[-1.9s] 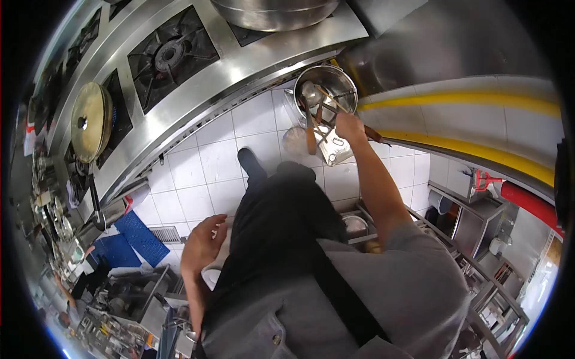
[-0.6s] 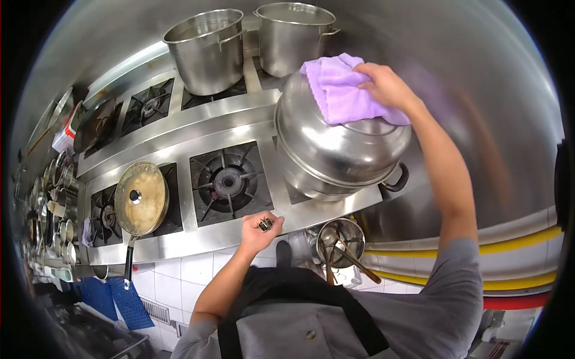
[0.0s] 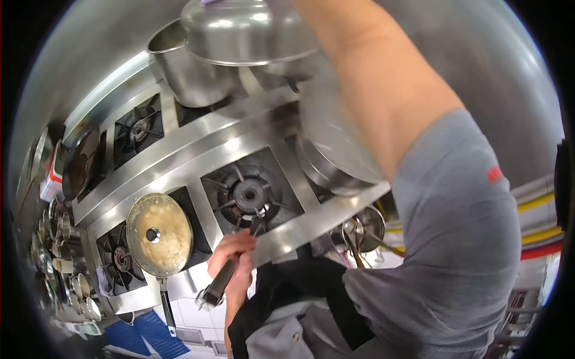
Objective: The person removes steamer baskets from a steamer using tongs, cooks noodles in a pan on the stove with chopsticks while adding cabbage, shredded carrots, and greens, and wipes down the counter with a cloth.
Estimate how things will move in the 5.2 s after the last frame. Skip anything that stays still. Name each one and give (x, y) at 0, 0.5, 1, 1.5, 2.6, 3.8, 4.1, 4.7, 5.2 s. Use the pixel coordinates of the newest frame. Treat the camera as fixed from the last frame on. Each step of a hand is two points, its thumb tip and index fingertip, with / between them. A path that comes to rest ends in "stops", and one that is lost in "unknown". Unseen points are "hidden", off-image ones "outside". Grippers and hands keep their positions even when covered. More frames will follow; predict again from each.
metal tongs: (310, 178) (291, 7) (423, 75) hidden outside (431, 111) (432, 105) (456, 314) outside
domed steel steamer lid: (302, 55) (227, 12) stops
purple cloth: (305, 17) outside stops
bamboo basket of white dumplings: hidden (432, 107) (430, 131) hidden outside stops
bamboo basket of white dumplings: hidden hidden hidden hidden hidden (410, 151) (410, 148) (428, 153) outside

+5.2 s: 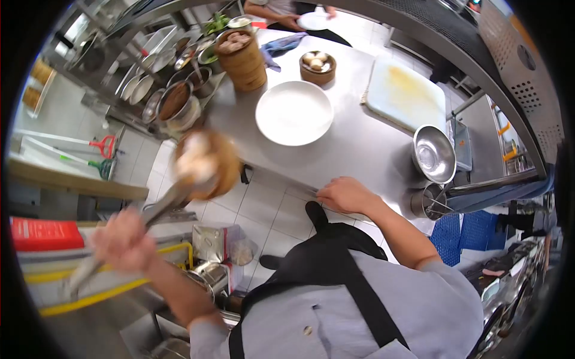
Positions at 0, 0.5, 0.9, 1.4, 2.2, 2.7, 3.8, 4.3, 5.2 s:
metal tongs: (139, 226) (338, 43) (235, 126) outside outside (152, 263) hidden outside outside
bamboo basket of white dumplings: (205, 163) (353, 80) (343, 79) stops
bamboo basket of white dumplings: hidden hidden hidden outside outside (269, 154) hidden hidden hidden
bamboo basket of pinkish dumplings: outside outside outside outside outside outside outside outside (244, 351)
left hand: (95, 245)/(111, 251) (347, 40)/(346, 56) (264, 105)/(269, 111) outside outside (144, 192)/(153, 199) unknown
right hand: (322, 201)/(325, 200) (392, 203)/(392, 202) (352, 214)/(351, 212) (235, 277)/(235, 271) (240, 281)/(247, 275) (321, 227)/(330, 226) (215, 298)/(213, 293) (197, 332)/(197, 327) (231, 354)/outside

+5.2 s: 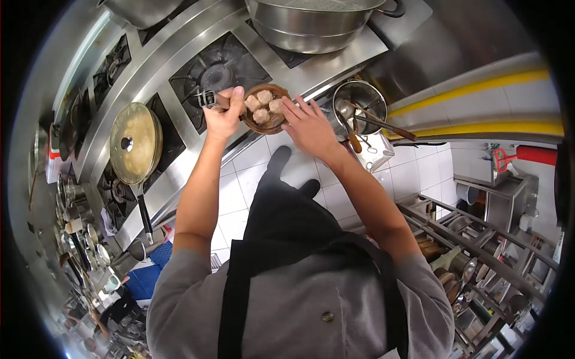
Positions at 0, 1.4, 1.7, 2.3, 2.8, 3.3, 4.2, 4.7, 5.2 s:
metal tongs: (218, 101) hidden hidden (333, 128) (337, 134) (341, 139) (341, 139) (341, 139) hidden
bamboo basket of pinkish dumplings: (266, 109) outside outside outside outside outside hidden hidden hidden

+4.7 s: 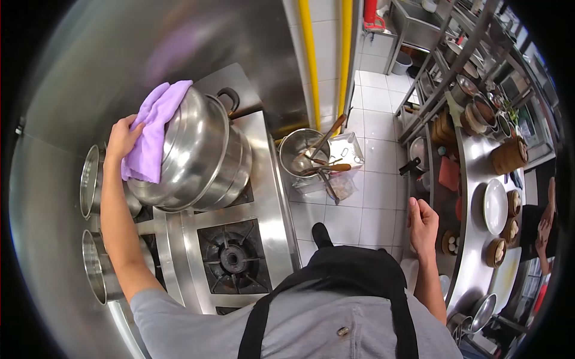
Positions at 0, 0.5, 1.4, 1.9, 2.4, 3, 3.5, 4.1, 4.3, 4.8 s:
wide white paper bowl: (522, 221) (522, 221) (522, 221) (522, 221) (522, 221) (522, 221) (522, 221) (520, 223) (532, 255) hidden

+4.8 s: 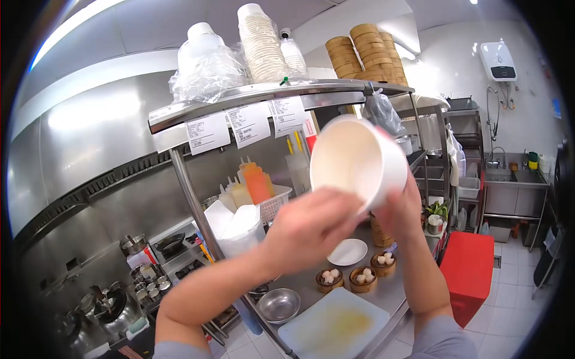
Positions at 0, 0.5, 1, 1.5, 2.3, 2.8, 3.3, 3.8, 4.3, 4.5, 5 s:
wide white paper bowl: (358, 166) (347, 50) (298, 73) (300, 74) (300, 74) (300, 74) hidden hidden hidden hidden hidden
stack of paper cups in plastic sleeve: (261, 45) (261, 45) (263, 48) (277, 42) hidden hidden hidden hidden hidden hidden hidden
small white paper cup: hidden hidden hidden hidden hidden hidden hidden (396, 261) (388, 283) stops
left hand: (355, 219)/(358, 207) (296, 44)/(251, 28) (295, 52)/(243, 49) outside unknown
right hand: (396, 192)/(378, 137) (359, 48)/(364, 40) (306, 63)/(305, 57) outside unknown

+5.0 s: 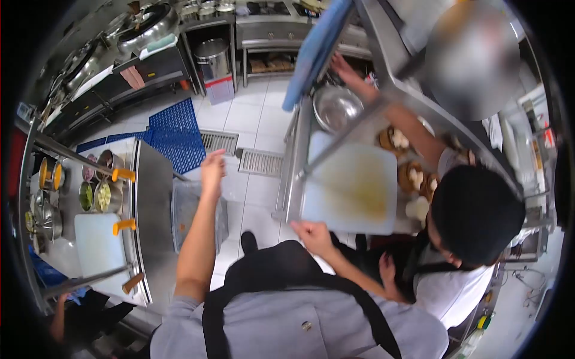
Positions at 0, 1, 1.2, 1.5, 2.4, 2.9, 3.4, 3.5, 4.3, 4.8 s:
long wooden chopsticks: hidden hidden hidden hidden hidden (402, 71) (407, 52) (407, 34) outside outside
glass pan lid with black knob: hidden (318, 2) (318, 2) (318, 2) (318, 2) (318, 2) (318, 2) (318, 2) (317, 2) outside
left hand: (221, 157)/(225, 154) (228, 81)/(223, 83) (282, 22)/(282, 24) outside outside (363, 9)/(362, 9) (387, 26)/(388, 23) (397, 29)/(399, 21) outside outside
right hand: (293, 225)/(303, 238) (261, 47)/(257, 54) (274, 34)/(270, 39) (307, 25)/(302, 29) (407, 67)/(408, 72) (407, 73)/(407, 75) (413, 53)/(413, 55) (417, 36)/(416, 37) outside outside

